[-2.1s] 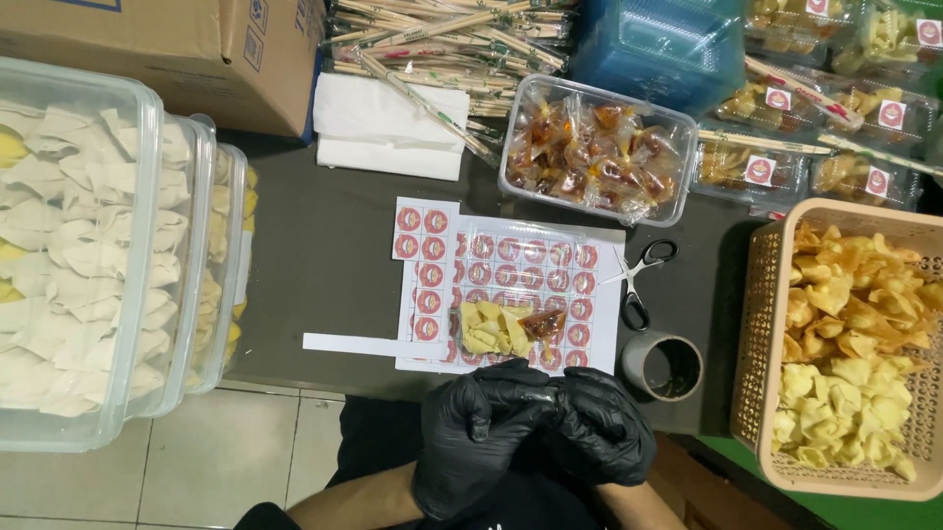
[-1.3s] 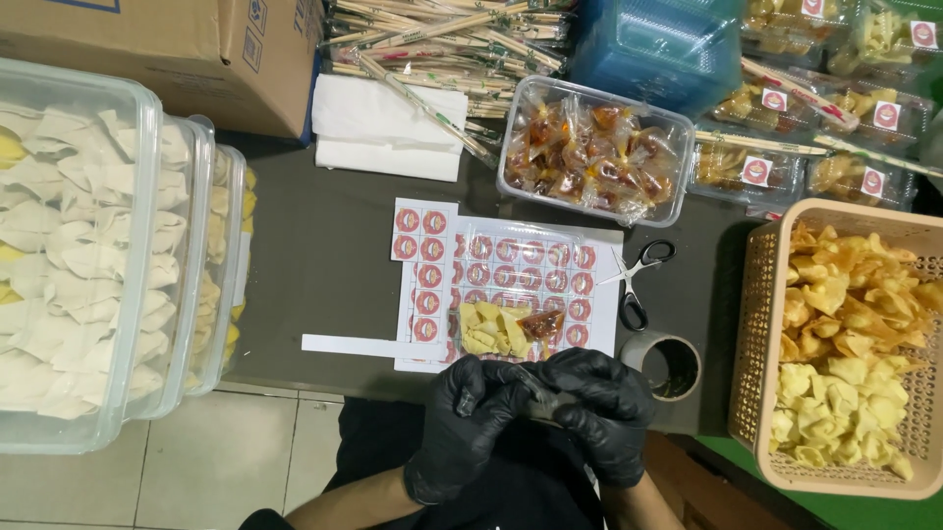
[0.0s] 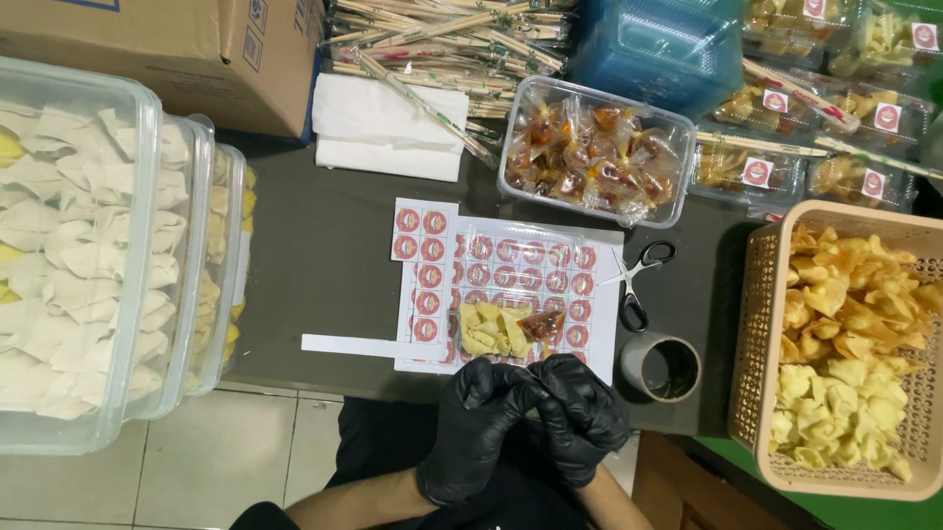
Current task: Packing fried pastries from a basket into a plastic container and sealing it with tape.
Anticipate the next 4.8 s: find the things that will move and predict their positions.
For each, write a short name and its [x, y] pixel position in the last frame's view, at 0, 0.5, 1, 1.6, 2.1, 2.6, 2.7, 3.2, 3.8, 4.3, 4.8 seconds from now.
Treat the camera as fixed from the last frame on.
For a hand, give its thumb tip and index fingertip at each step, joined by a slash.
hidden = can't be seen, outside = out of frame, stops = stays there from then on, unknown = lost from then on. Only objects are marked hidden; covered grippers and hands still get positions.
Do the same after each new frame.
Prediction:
black-handled scissors: [629, 275] [629, 275] [629, 275] [629, 275] [629, 275] [629, 275] [629, 275] [625, 279] [624, 292] stops
piece of clear tape: [530, 377] [525, 395] [532, 404] [531, 396] [531, 384] [528, 379] [515, 368] [479, 342] [496, 323] stops
left hand: [537, 391]/[513, 391] [514, 383]/[519, 377] [516, 407]/[528, 390] [512, 418]/[521, 393] [525, 423]/[545, 403] [538, 400]/[537, 389] [531, 388]/[520, 384] [488, 338]/[484, 350] [520, 347]/[502, 295] [518, 344]/[508, 317] [514, 342]/[503, 304]
right hand: [518, 386]/[514, 366] [535, 396]/[535, 377] [535, 410]/[534, 395] [541, 399]/[525, 409] [545, 379]/[533, 398] [531, 391]/[521, 362] [533, 397]/[526, 345] [636, 304]/[648, 244] [634, 310]/[643, 257] [641, 310]/[641, 275] [643, 316]/[645, 280]

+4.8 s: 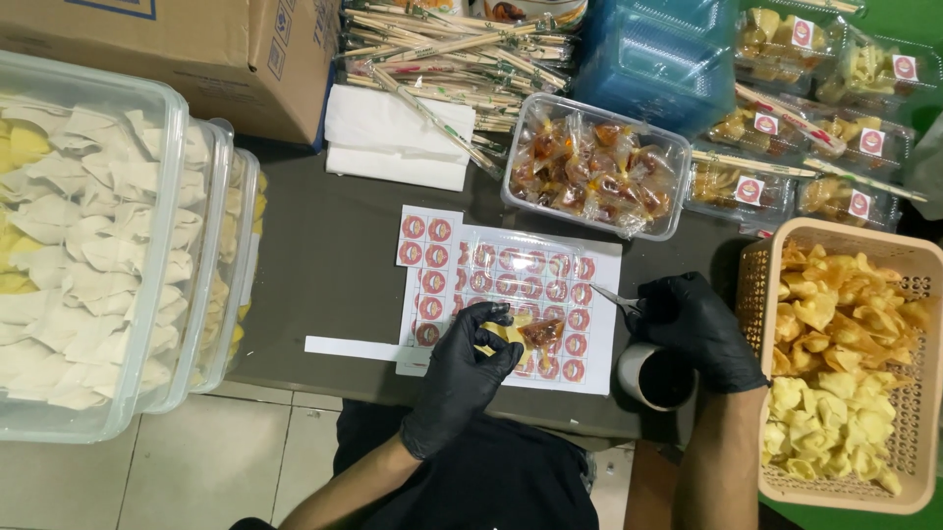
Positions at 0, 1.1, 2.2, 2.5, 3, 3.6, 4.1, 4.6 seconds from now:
black-handled scissors: [626, 305] [626, 325] [575, 374] [574, 374] [572, 378] [570, 375] [567, 376] [649, 327]
piece of clear tape: [502, 327] [488, 320] [520, 357] [519, 358] [507, 351] [520, 359] [513, 349] [496, 337]
left hand: [517, 347]/[507, 310] [512, 347]/[492, 320] [540, 378]/[533, 360] [536, 368]/[529, 358] [517, 348]/[516, 348] [536, 375]/[525, 362] [522, 357]/[519, 352] [497, 342]/[505, 337]
right hand: [641, 326]/[643, 292] [642, 344]/[642, 319] [597, 387]/[590, 367] [595, 390]/[588, 368] [593, 392]/[587, 373] [593, 388]/[588, 373] [588, 391]/[578, 372] [677, 314]/[670, 298]

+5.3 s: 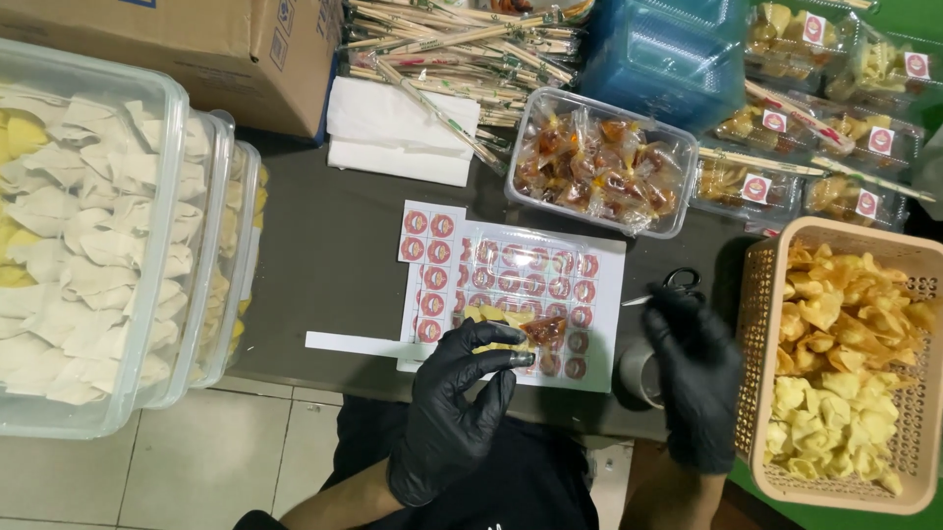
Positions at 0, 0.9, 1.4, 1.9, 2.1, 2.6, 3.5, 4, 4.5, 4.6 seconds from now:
piece of clear tape: [522, 358] [537, 375] [528, 366] [529, 369] [529, 370] [531, 395] stops
left hand: [505, 368]/[528, 355] [516, 378]/[533, 360] [548, 394]/[516, 359] [535, 376]/[517, 372] [530, 377]/[520, 369] [532, 399]/[527, 378] [532, 401]/[519, 400] [521, 371]/[524, 360] [530, 398]/[520, 401] [528, 397]/[519, 401]
right hand: [649, 319]/[657, 297] [552, 387]/[545, 386] [555, 379]/[557, 376] [548, 384]/[549, 377] [541, 387]/[547, 379] [542, 401]/[544, 417] [543, 410]/[546, 421] [544, 405]/[548, 422] [547, 421]/[539, 426] [546, 418]/[540, 425]

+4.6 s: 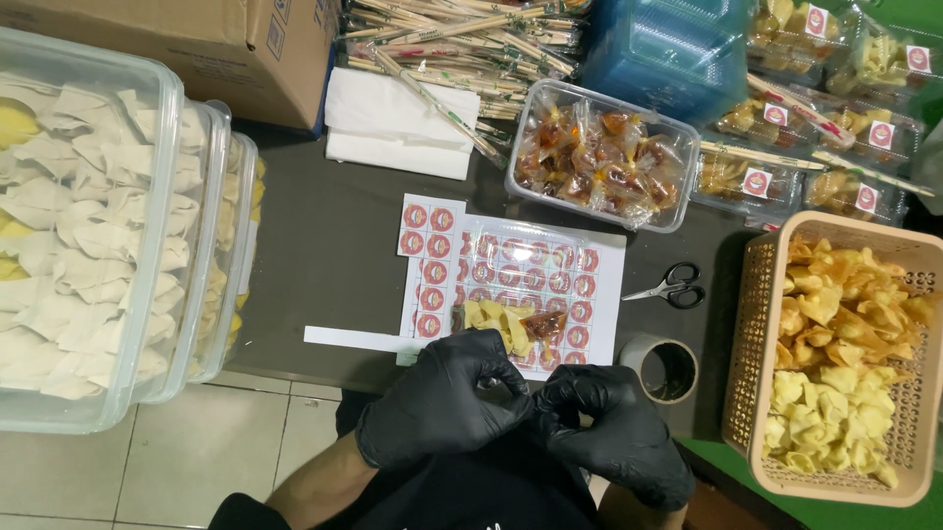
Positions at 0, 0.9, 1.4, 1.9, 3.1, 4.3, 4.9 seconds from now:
piece of clear tape: [535, 397] [533, 391] [537, 390] [535, 414] [530, 453] [559, 380] [559, 369]
left hand: [530, 393]/[520, 397] [527, 392]/[521, 392] [535, 395]/[533, 392] [526, 415]/[527, 408] [518, 451]/[536, 453] [487, 258]/[475, 220] [482, 248]/[501, 224]
right hand: [548, 414]/[542, 421] [542, 408]/[538, 419] [519, 404]/[528, 410] [550, 403]/[532, 401] [541, 443]/[535, 413] [569, 391]/[581, 377] [560, 371]/[579, 368]

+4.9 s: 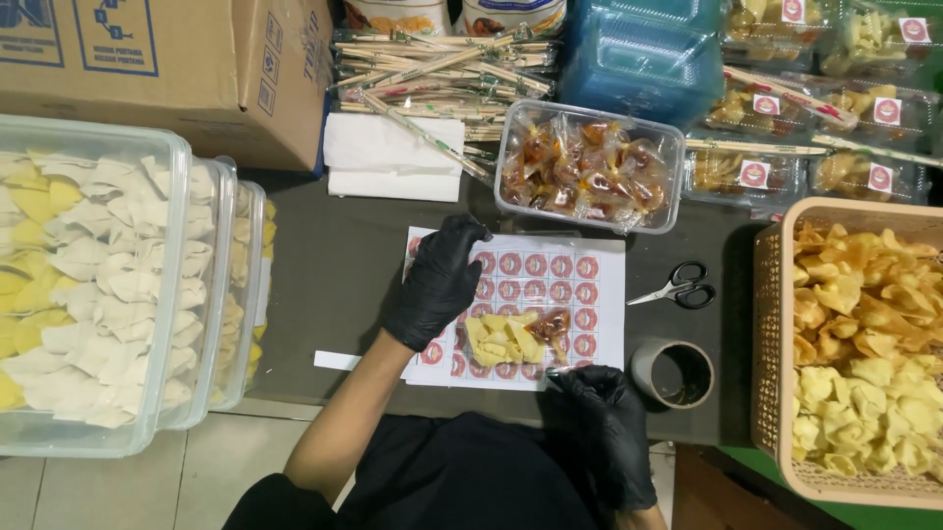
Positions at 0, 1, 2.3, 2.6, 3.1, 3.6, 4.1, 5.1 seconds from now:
clear clamshell container of pastries and sauce: [519, 311] [510, 294] stops
piece of clear tape: [556, 375] [553, 305] [547, 310] stops
left hand: [473, 262]/[487, 238] [547, 333]/[537, 303] stops
right hand: [557, 377]/[576, 373] [577, 302]/[589, 300] [548, 303]/[576, 288] [551, 303]/[580, 287] [559, 306]/[584, 294] [553, 297]/[573, 285] [558, 299]/[571, 286] [550, 299]/[571, 309]

